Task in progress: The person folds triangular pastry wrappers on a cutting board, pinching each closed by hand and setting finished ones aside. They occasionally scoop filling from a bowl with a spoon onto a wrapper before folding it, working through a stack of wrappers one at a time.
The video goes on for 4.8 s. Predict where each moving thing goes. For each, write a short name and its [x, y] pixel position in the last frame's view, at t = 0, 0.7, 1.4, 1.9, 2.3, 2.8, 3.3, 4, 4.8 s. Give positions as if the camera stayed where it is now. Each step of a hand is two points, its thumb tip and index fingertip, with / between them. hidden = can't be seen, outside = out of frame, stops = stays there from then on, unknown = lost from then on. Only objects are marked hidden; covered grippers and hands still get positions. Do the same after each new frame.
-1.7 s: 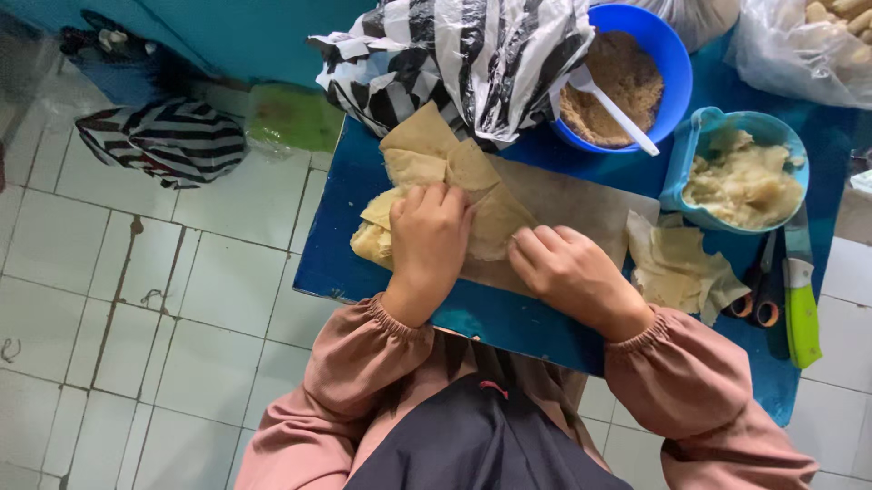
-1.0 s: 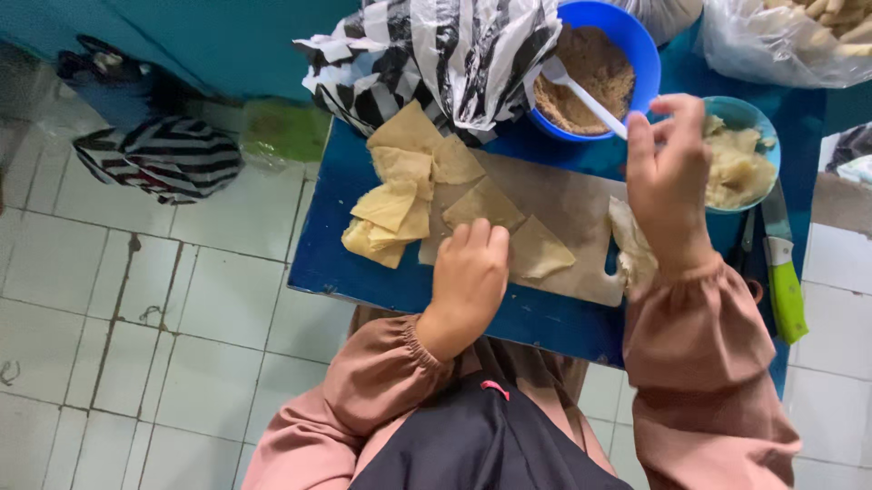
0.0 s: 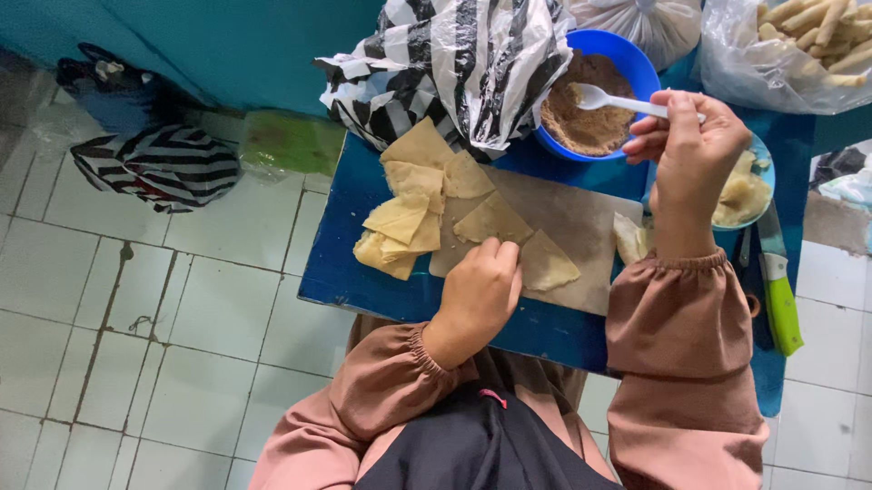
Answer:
white plastic spoon: [629, 105] [589, 293] [620, 252] [597, 115] stops
left hand: [517, 269]/[509, 264] [515, 270]/[511, 265] [526, 275]/[524, 273] [527, 280]/[525, 268] [526, 281]/[520, 272] [520, 277]/[526, 252] [528, 276]/[524, 258] [525, 280]/[532, 266] [528, 267]/[527, 258]
right hand: [683, 90]/[657, 98] [631, 309]/[617, 296] [679, 267]/[654, 263] [643, 159]/[645, 155] [568, 270]/[573, 268] [545, 282]/[561, 263] [547, 276]/[562, 264] [555, 283]/[554, 265] [544, 272]/[550, 269]

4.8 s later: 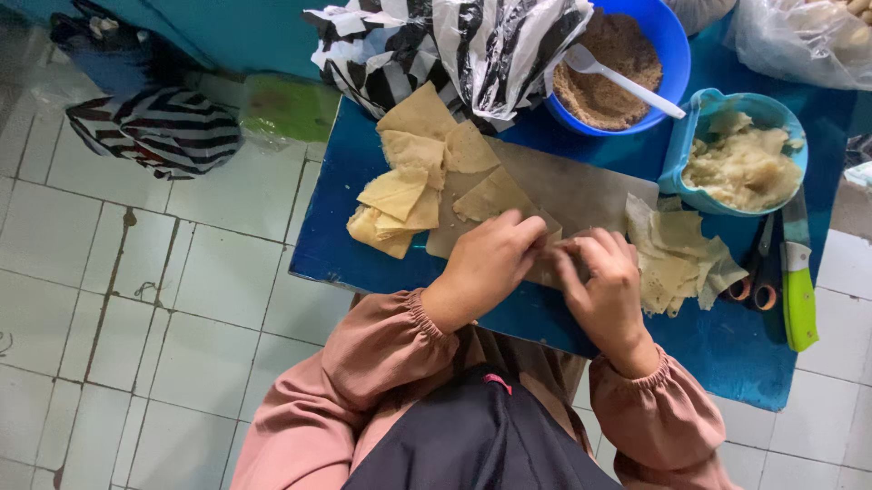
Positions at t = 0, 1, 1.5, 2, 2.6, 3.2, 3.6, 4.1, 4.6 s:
triangular pastry wrapper: [550, 240] [552, 235] [543, 248] [546, 246] [537, 226] hidden hidden hidden hidden
triangular pastry wrapper: [492, 196] [492, 196] [492, 196] [492, 196] [492, 196] [509, 190] [515, 194] [539, 229] [523, 223]
left hand: [537, 250]/[536, 241] [525, 254]/[532, 245] [529, 255]/[530, 242] [521, 263]/[531, 248] [469, 224]/[472, 188] [491, 199]/[484, 181] [496, 197]/[500, 170] [509, 226]/[517, 197] [500, 228]/[501, 199]
right hand: [553, 257]/[560, 253] [558, 259]/[562, 244] [551, 262]/[556, 255] [560, 268]/[553, 247] [543, 241]/[546, 216] [783, 107]/[769, 97] [540, 233]/[534, 219] [658, 78]/[691, 61] [626, 84]/[638, 82]

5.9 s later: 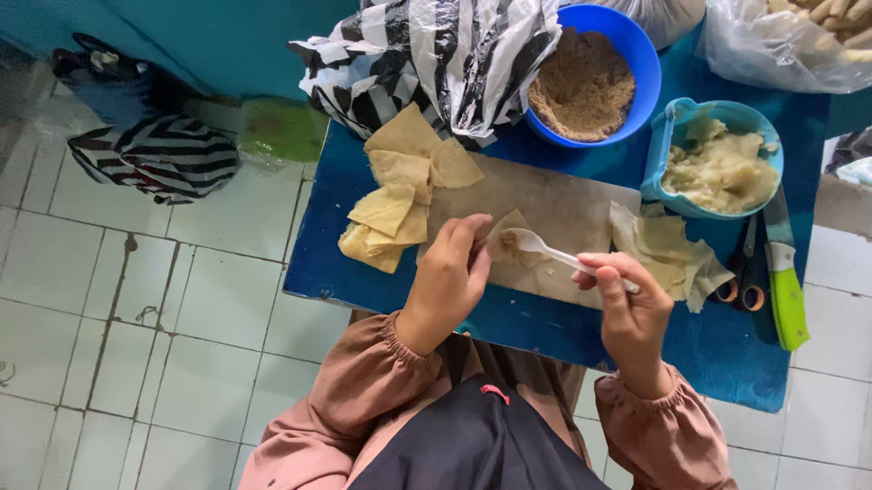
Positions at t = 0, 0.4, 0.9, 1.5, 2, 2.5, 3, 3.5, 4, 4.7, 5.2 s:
white plastic spoon: [565, 259] [564, 261] [619, 81] [585, 102] stops
left hand: [486, 251]/[486, 218] [488, 252]/[488, 219] [502, 252]/[504, 236] [510, 253]/[503, 245] [500, 252]/[498, 226] [499, 261]/[499, 252] [502, 243]/[498, 236] [495, 238]/[500, 230] [491, 246]/[502, 236] [504, 260]/[515, 236] [494, 275]/[504, 239]
right hand: [604, 269]/[588, 260] [601, 271]/[586, 263] [660, 74]/[643, 75] [539, 250]/[553, 248] [533, 249]/[535, 235] [528, 253]/[528, 244] [518, 255]/[526, 245] [523, 246]/[525, 235] [529, 242]/[530, 227] [525, 262]/[524, 249] [531, 270]/[528, 238]

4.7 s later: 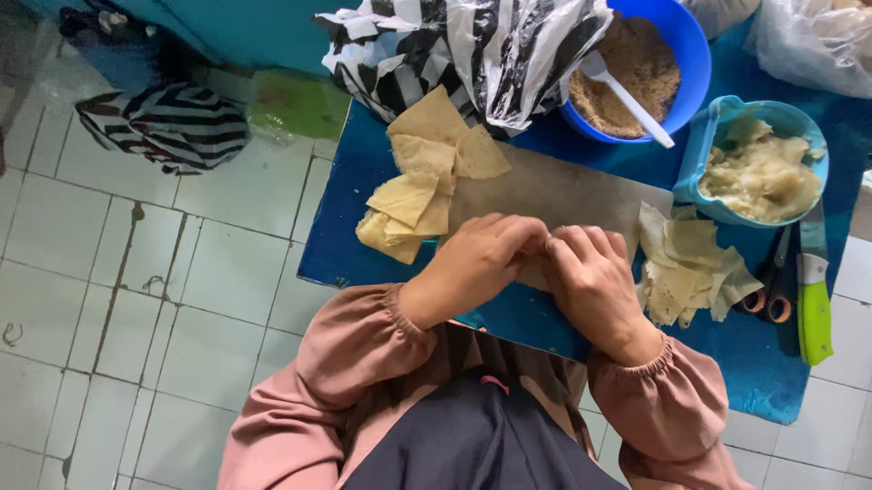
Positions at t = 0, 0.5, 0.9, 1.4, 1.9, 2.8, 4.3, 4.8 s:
triangular pastry wrapper: [548, 244] [536, 239] [537, 223] [533, 214] hidden hidden hidden hidden
stack of triangular pastry wrappers: [429, 118] [429, 118] [429, 118] [429, 118] [429, 118] [450, 95] [599, 153] [520, 171]
left hand: [525, 259]/[539, 235] [512, 273]/[525, 236] [512, 249]/[526, 214] [467, 247]/[482, 199] [484, 246]/[495, 217] [449, 215]/[425, 160] [464, 122]/[488, 119] [554, 191]/[540, 156]
right hand: [544, 261]/[545, 248] [551, 269]/[550, 237] [554, 254]/[549, 219] [552, 227]/[558, 208] [868, 52]/outside [467, 87]/[470, 48] [628, 139]/[617, 135] [563, 171]/[558, 166]

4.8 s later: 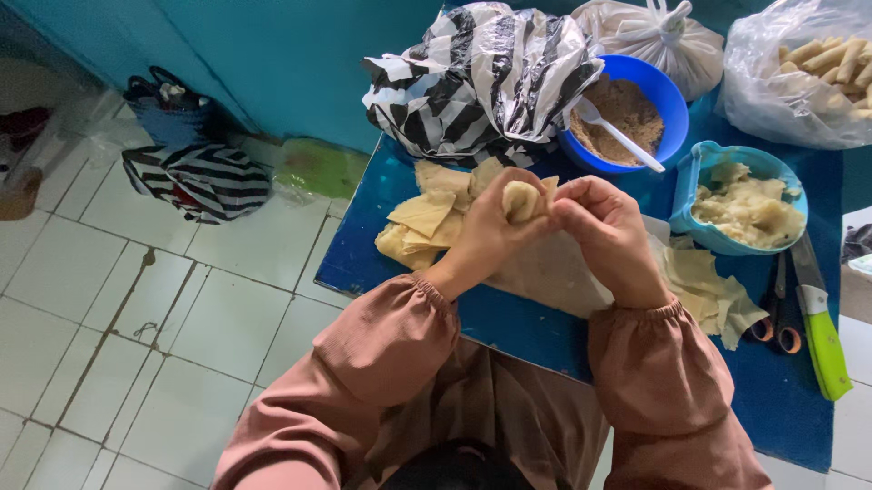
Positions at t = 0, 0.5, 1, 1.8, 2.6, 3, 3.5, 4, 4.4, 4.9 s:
stack of triangular pastry wrappers: [523, 200] [522, 201] [490, 212] [524, 243] [480, 222] [490, 222] [500, 235] [514, 223] [492, 246] [502, 259]
triangular pastry wrapper: hidden hidden hidden [573, 214] [536, 201] [539, 219] [540, 215] [541, 210] [542, 188] [542, 188]
left hand: [554, 221]/[540, 191] [548, 224]/[540, 196] [484, 187]/[495, 185] [549, 252]/[556, 246] [512, 231]/[516, 204] [519, 230]/[516, 205] [525, 244]/[532, 244] [522, 237]/[517, 222] [472, 204]/[507, 196] [493, 221]/[523, 201]
right hand: [561, 205]/[556, 201] [561, 204]/[555, 197] [566, 199]/[562, 197] [575, 237]/[559, 235] [535, 246]/[535, 236] [557, 236]/[549, 234] [559, 241]/[564, 221] [553, 233]/[557, 226] [553, 228]/[558, 218] [533, 244]/[521, 248]

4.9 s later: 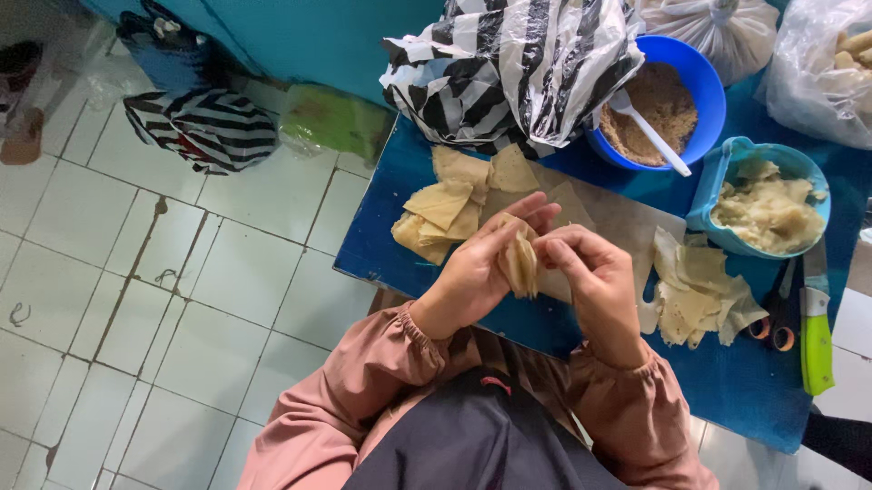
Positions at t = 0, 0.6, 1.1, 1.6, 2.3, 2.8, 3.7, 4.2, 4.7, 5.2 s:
stack of triangular pastry wrappers: [518, 259] [522, 258] [516, 272] [523, 271] [495, 250] [515, 261] [528, 298] [515, 234] [525, 263] [505, 283]
triangular pastry wrapper: hidden [548, 252] [572, 269] [555, 267] [545, 248] [549, 245] [558, 241] [558, 241] hidden hidden
triangular pastry wrapper: hidden hidden hidden hidden hidden hidden [561, 309] [544, 266] hidden hidden
left hand: [511, 218]/[542, 196] [536, 253]/[545, 205] [545, 285]/[540, 252] [546, 278]/[554, 274] [513, 225]/[523, 215] [518, 242]/[540, 204] [544, 303]/[550, 287] [528, 237]/[534, 209] [511, 227]/[556, 208] [520, 256]/[533, 248]
right hand: [549, 243]/[536, 245] [584, 246]/[572, 245] [614, 263]/[608, 254] [568, 269]/[560, 258] [566, 251]/[571, 247] [525, 271]/[528, 258] [578, 301]/[585, 276] [566, 263]/[569, 258] [538, 275]/[536, 266] [594, 279]/[590, 254]

